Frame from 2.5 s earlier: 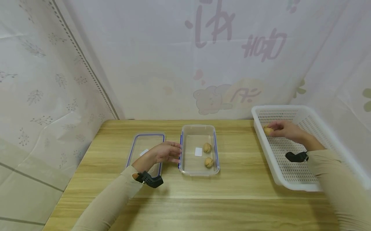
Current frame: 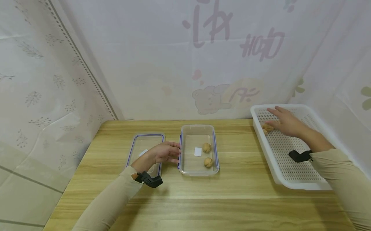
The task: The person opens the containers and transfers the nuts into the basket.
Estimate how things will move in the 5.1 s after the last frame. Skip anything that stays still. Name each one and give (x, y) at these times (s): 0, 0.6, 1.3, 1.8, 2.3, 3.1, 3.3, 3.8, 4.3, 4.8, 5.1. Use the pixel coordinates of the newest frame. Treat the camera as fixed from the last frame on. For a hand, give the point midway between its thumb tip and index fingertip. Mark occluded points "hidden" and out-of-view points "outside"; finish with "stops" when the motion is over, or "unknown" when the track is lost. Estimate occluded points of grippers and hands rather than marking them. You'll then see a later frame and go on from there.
walnut: (208, 163) (208, 163) (208, 163) (208, 163) (208, 163) (208, 163) (208, 163) (208, 162) (208, 163) (205, 160) (203, 157)
right hand: (264, 115) (247, 118) (225, 122) (208, 133) (197, 144) (199, 161) (201, 161) (204, 164) (204, 166) (200, 164) (198, 161)

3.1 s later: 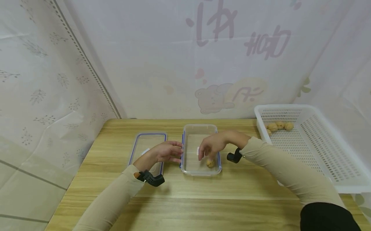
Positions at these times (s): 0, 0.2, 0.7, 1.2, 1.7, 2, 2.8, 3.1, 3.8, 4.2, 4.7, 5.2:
walnut: (210, 163) (210, 163) (210, 162) (210, 163) (208, 160) (205, 157) (215, 140) (224, 134) (251, 124) (265, 124) (277, 125) (281, 131)
right hand: (201, 161) (204, 161) (206, 164) (206, 165) (202, 164) (200, 160) (208, 143) (218, 137) (244, 126) (260, 123) (272, 125) (274, 132)

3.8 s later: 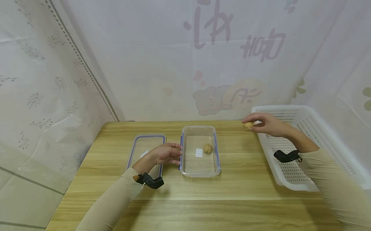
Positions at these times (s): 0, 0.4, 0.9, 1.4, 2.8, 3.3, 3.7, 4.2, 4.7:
walnut: (249, 124) (263, 124) (274, 125) (278, 131) (273, 134) stops
right hand: (242, 127) (257, 124) (269, 125) (272, 132) (267, 134) (273, 126) (277, 119) (265, 116) (248, 115)

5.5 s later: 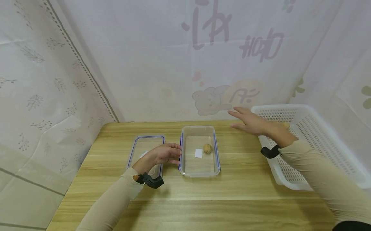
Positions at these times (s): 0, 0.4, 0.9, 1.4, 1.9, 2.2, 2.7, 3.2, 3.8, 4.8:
walnut: (207, 149) (207, 149) (207, 149) (207, 149) (207, 149) (207, 149) (207, 149) (207, 148) (202, 148) (200, 139)
right hand: (226, 119) (218, 122) (207, 125) (200, 131) (198, 139) (200, 143) (203, 149) (203, 151) (198, 150) (194, 142)

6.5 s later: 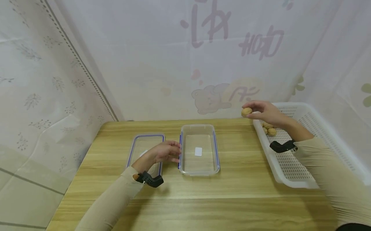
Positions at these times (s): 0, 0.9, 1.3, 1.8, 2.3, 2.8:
walnut: (246, 112) (277, 118) (283, 122) (285, 129) (281, 131) (279, 130)
right hand: (241, 112) (272, 116) (278, 122) (280, 128) (277, 130) (276, 129)

